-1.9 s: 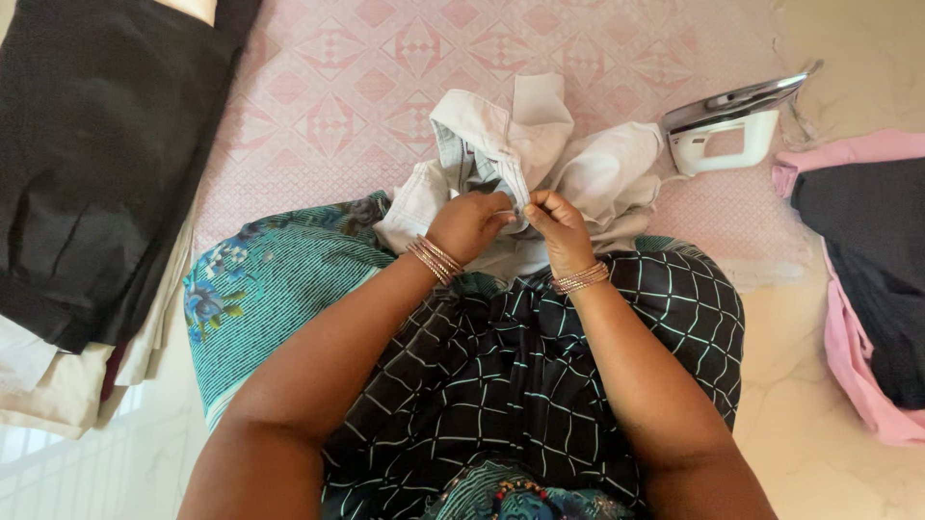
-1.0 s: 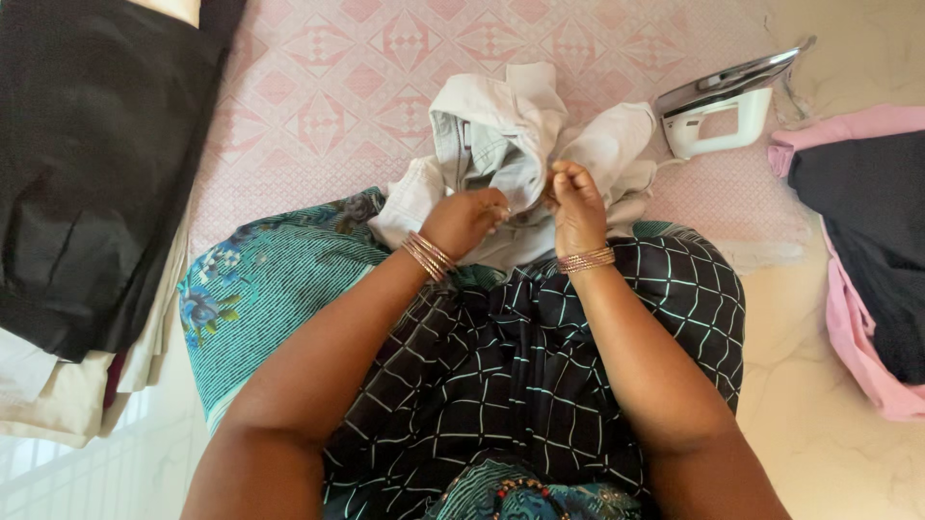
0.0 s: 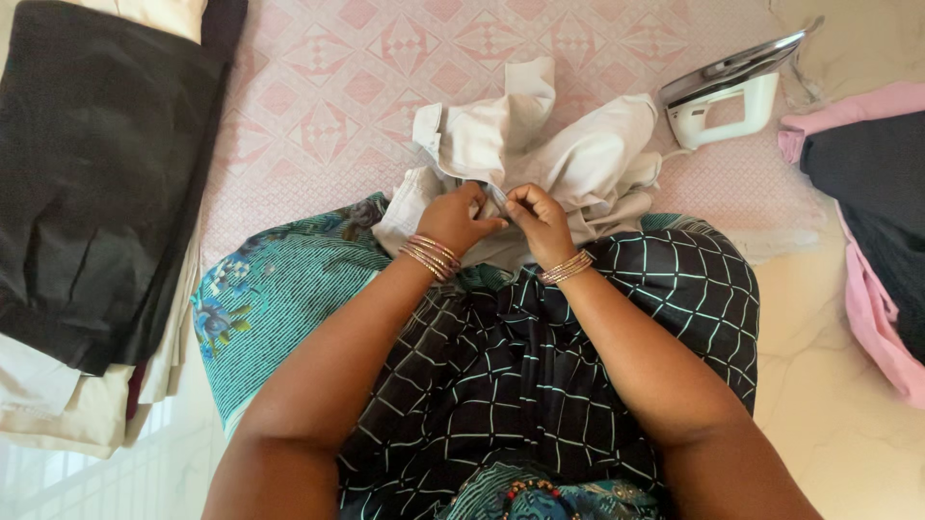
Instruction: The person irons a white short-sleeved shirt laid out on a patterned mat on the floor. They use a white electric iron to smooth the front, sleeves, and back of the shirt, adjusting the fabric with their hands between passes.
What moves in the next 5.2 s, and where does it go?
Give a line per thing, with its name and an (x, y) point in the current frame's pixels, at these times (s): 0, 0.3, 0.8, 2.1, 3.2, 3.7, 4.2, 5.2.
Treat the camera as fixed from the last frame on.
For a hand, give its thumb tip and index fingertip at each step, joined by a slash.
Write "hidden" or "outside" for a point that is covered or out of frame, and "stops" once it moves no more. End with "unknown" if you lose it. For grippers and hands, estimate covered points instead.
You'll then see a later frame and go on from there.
white button-up shirt: (523, 165) (522, 167) (521, 165) (528, 163) (500, 166) (501, 166) (500, 161) (496, 158)
left hand: (500, 223)/(480, 203) (491, 213)/(489, 201) (497, 218)/(489, 209) (449, 175)/(447, 165) (477, 198)/(467, 208) (485, 221)/(490, 210) (447, 180)/(449, 173) (492, 210)/(470, 202)
right hand: (507, 205)/(508, 206) (508, 203)/(509, 207) (509, 204)/(510, 207) (535, 179)/(538, 171) (481, 232)/(485, 227) (501, 206)/(502, 210) (517, 181)/(523, 159) (513, 197)/(509, 199)

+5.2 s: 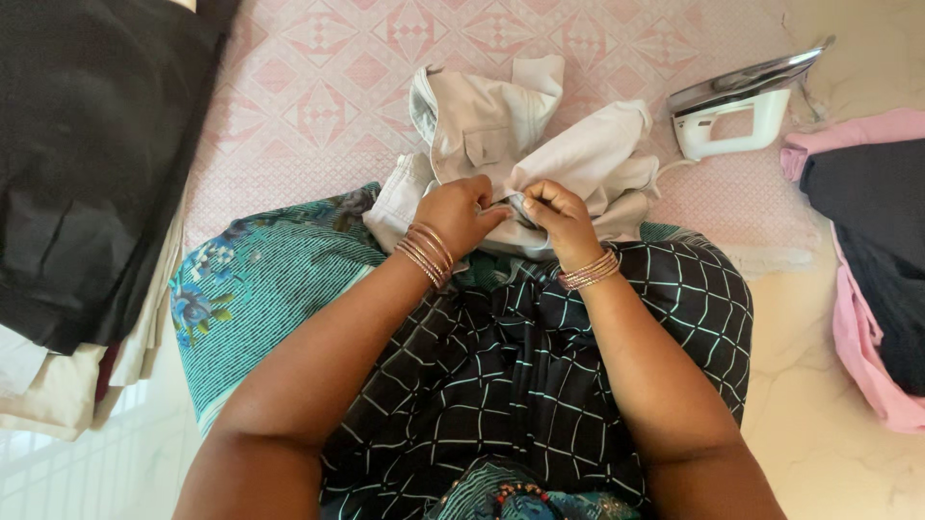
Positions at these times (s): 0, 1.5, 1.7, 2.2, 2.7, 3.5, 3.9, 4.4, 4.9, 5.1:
white button-up shirt: (513, 162) (516, 170) (522, 174) (513, 170) (507, 170) (506, 169) (513, 169) (481, 171) (495, 167) (492, 168)
left hand: (506, 215)/(483, 205) (438, 147)/(443, 129) (432, 165)/(433, 152) (480, 233)/(466, 212) (507, 216)/(491, 208) (516, 250)/(518, 243) (491, 195)/(492, 194) (403, 146)/(406, 137) (455, 177)/(468, 176) (457, 173)/(466, 161)
right hand: (527, 202)/(522, 204) (588, 167)/(591, 150) (657, 178)/(656, 176) (497, 224)/(497, 211) (514, 202)/(512, 205) (520, 190)/(519, 193) (534, 183)/(539, 171) (520, 210)/(536, 155) (496, 211)/(510, 189) (514, 200)/(519, 195)

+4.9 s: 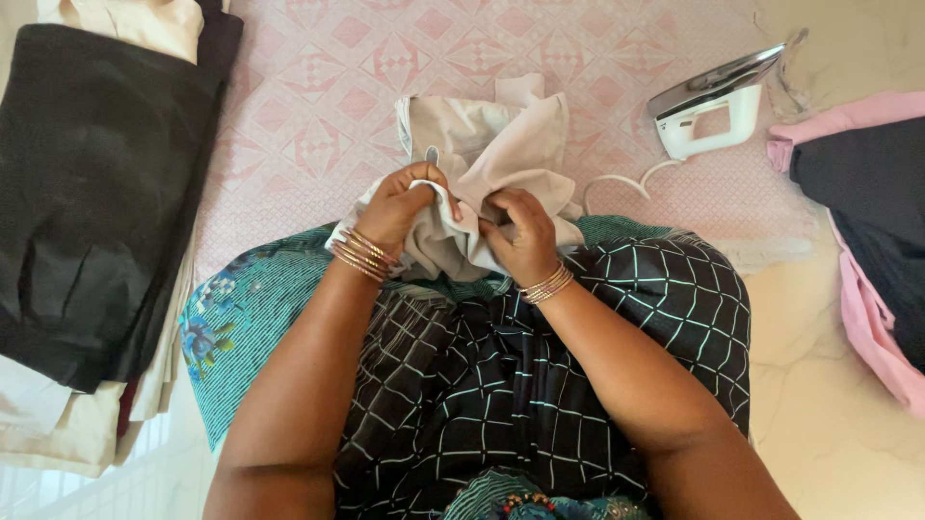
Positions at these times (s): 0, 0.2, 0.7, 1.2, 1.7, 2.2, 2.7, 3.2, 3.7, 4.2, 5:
white button-up shirt: (474, 181) (471, 181) (471, 186) (469, 185) (470, 182) (479, 185) (487, 183) (499, 107) (442, 174) (416, 136) (387, 120)
left hand: (437, 193)/(448, 191) (439, 190)/(447, 178) (483, 237)/(465, 222) (479, 235)/(474, 227) (498, 263)/(516, 257) (445, 292)/(428, 199) (423, 233)/(420, 220) outside (438, 302)/(426, 224) (203, 151)/(204, 132) (434, 179)/(423, 153)
right hand: (481, 222)/(491, 199) (495, 210)/(499, 204) (485, 232)/(493, 215) (513, 218)/(503, 219) (533, 190)/(533, 193) (556, 183)/(577, 152) (537, 198)/(539, 187) (497, 390)/(506, 277) (531, 247)/(568, 197) (494, 239)/(511, 216) (482, 169)/(482, 175)

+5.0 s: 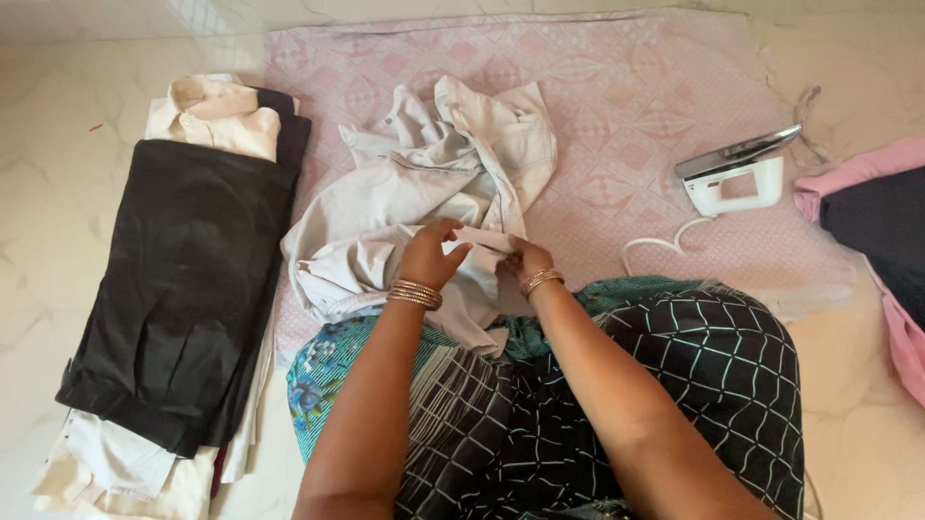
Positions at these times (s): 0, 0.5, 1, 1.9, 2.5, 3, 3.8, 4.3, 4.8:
white button-up shirt: (426, 202) (436, 207) (485, 223) (310, 104) (371, 222) (410, 193) (405, 217) (403, 207) (420, 211)
left hand: (469, 247)/(458, 226) (497, 276)/(488, 250) (546, 348)/(565, 318) (112, 170)/(94, 188) (526, 305)/(505, 313) (525, 244)/(512, 258) (566, 325)/(554, 266) (528, 293)/(531, 279) (578, 331)/(588, 293)
right hand: (512, 234)/(512, 239) (547, 240)/(548, 225) (640, 267)/(650, 248) outside (540, 262)/(538, 265) (535, 44)/(558, 18) (574, 251)/(597, 248) (559, 255)/(579, 244) (625, 247)/(638, 228)

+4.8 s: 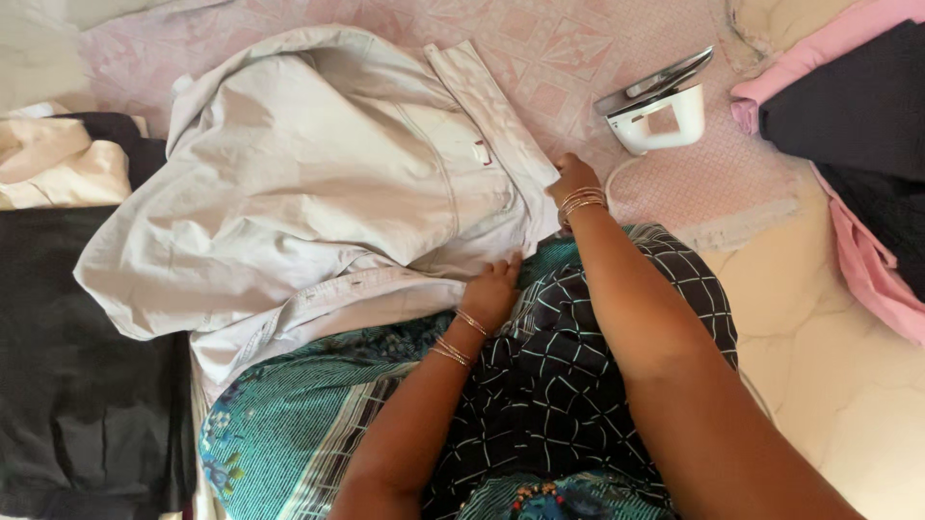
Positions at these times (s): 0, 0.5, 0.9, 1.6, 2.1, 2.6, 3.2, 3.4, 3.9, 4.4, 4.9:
white button-up shirt: (325, 195) (320, 205) (302, 208) stops
white electric iron: (655, 105) (655, 105) (655, 105) (584, 127) (525, 208) (508, 192) (467, 101) (477, 123) (515, 203) (491, 154) (444, 71)
left hand: (511, 292)/(515, 252) (525, 298)/(527, 264) (528, 298)/(532, 269) (511, 262)/(509, 257) (426, 230)/(402, 200) (490, 243)/(485, 211) (494, 275)/(458, 224) (494, 273)/(455, 229) (500, 274)/(487, 235) (503, 291)/(464, 240) (503, 289)/(465, 239)
right hand: (549, 190)/(560, 167) (552, 213)/(565, 185) (682, 255)/(666, 230) (602, 131)/(605, 130) (543, 192)/(548, 168) (524, 177)/(531, 143) (473, 75)/(483, 41) (489, 111)/(499, 71) (531, 201)/(551, 161) (509, 146)/(526, 109) (463, 60)/(471, 0)

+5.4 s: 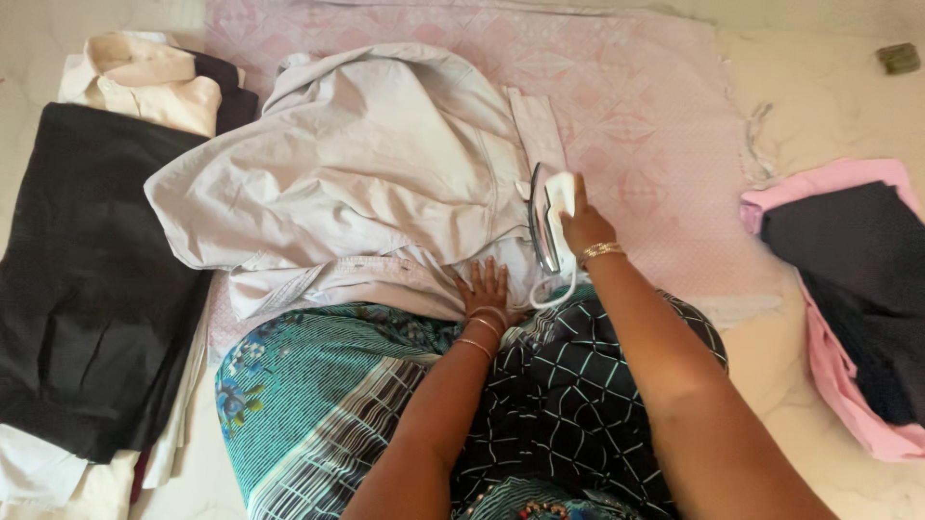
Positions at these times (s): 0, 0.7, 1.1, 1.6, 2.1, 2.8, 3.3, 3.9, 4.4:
white electric iron: (554, 214) (567, 246) (558, 256) (561, 248) (539, 181) (557, 211) (563, 237) (559, 126) (561, 226)
left hand: (528, 315)/(504, 265) (513, 338)/(502, 312) (476, 353)/(470, 339) (470, 293)/(459, 261) (496, 313)/(453, 262) (501, 307)/(457, 257) (506, 305)/(467, 261) (511, 303)/(467, 257) (504, 302)/(461, 255)
right hand: (561, 215)/(584, 173) (582, 260)/(601, 219) (574, 267)/(595, 226) (571, 259)/(592, 219) (559, 183)/(567, 145) (582, 227)/(591, 176) (578, 246)/(597, 204) (575, 134)/(591, 88) (585, 241)/(595, 191)

